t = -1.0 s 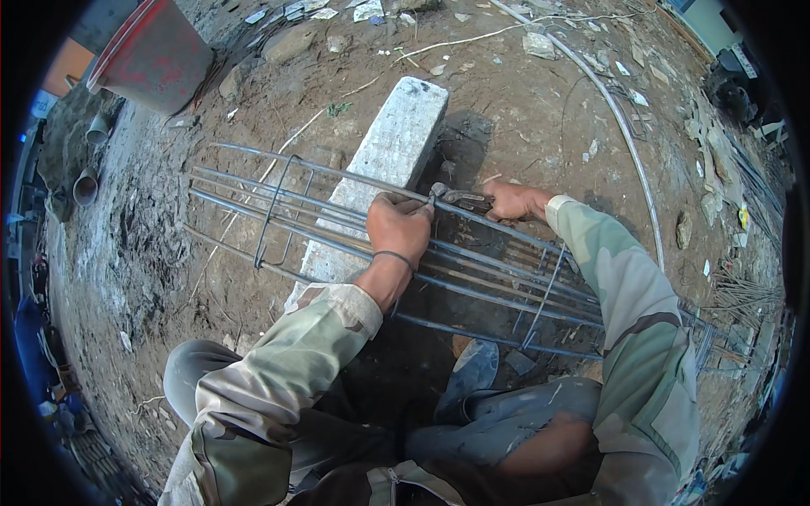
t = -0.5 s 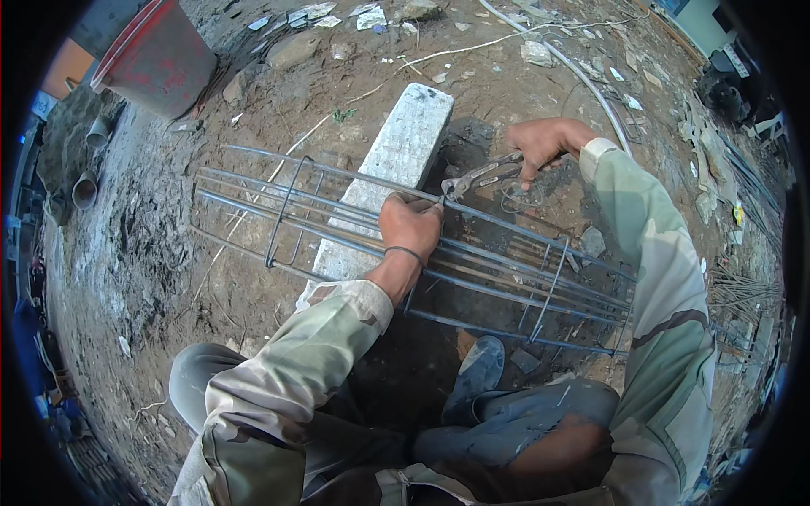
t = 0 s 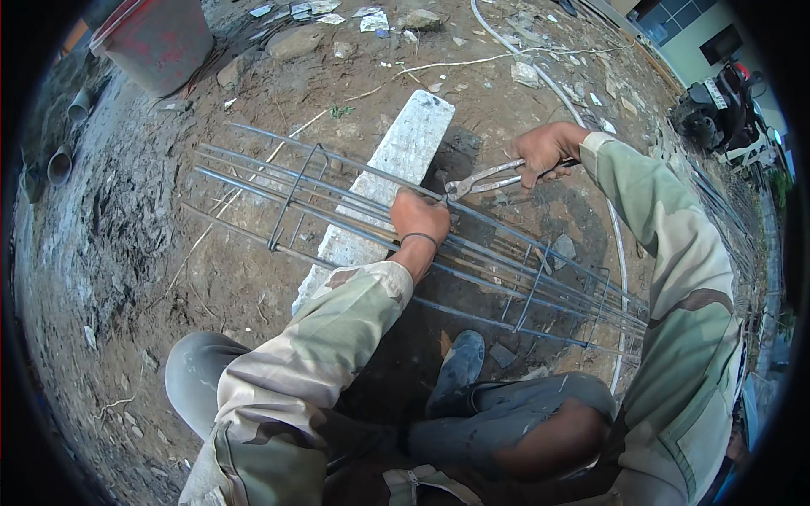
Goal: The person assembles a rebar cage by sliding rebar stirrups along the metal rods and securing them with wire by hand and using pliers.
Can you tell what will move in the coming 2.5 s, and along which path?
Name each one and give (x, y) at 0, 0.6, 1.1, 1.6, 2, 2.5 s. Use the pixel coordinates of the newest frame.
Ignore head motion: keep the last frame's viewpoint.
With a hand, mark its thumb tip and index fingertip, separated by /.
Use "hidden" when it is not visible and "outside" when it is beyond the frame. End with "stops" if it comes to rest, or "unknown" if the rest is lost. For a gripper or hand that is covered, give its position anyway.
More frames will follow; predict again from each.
metal pliers: (487, 178) (491, 182) (494, 176) (494, 166) (507, 170) (507, 176)
left hand: (441, 203)/(425, 204) (444, 202)/(423, 202) (444, 206)/(424, 202) (537, 261)/(505, 217) (575, 302)/(559, 270) (591, 309)/(571, 286)
right hand: (531, 192)/(539, 184) (532, 185)/(526, 160) (527, 169)/(532, 161) (546, 152)/(524, 130) (529, 151)/(566, 150) (547, 172)/(561, 154)

